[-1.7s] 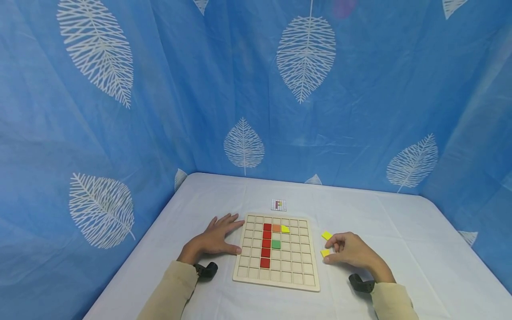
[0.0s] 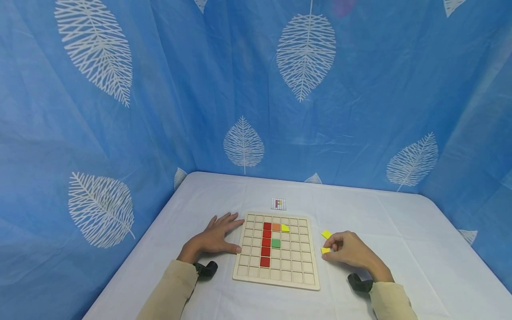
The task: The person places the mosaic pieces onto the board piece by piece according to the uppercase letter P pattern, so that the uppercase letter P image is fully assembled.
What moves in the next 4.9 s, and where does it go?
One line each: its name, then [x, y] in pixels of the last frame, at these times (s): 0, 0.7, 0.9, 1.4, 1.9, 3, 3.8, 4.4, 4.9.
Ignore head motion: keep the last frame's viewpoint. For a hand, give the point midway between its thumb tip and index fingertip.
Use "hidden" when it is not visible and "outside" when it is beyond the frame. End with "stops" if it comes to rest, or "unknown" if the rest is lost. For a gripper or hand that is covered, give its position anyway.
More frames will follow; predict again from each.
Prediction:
yellow quarter-circle mosaic piece: [325, 251] [322, 247] [320, 244] [315, 238] [306, 230] [288, 237] [286, 243] stops
right hand: [326, 254] [324, 251] [321, 248] [315, 242] [306, 233] [288, 241] [286, 248] stops

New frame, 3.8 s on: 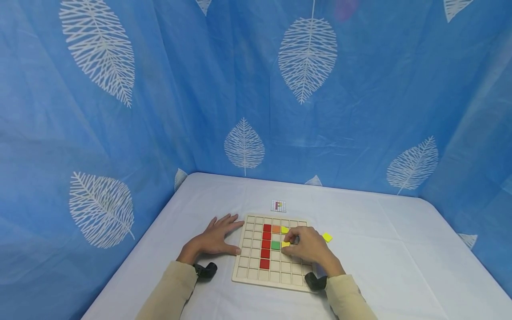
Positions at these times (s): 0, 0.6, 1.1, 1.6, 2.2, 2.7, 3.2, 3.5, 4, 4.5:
right hand: [286, 249] [285, 251] [286, 251] [288, 248] [307, 227] [327, 223] [332, 227] [329, 232] [329, 237] [328, 238]

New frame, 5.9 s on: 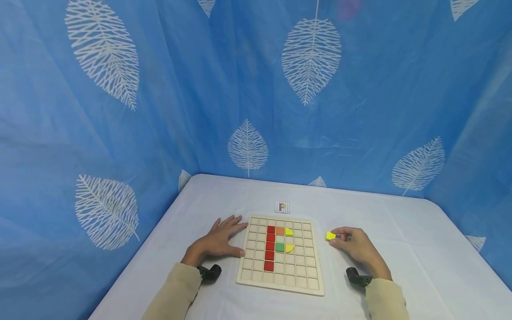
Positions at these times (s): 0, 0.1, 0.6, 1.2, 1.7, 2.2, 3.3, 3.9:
yellow square mosaic piece: [330, 236] [330, 234] [322, 225] [302, 222] [293, 232] [290, 237] [289, 240] hidden
right hand: [333, 237] [333, 236] [324, 227] [304, 225] [295, 236] [292, 239] [292, 241] unknown

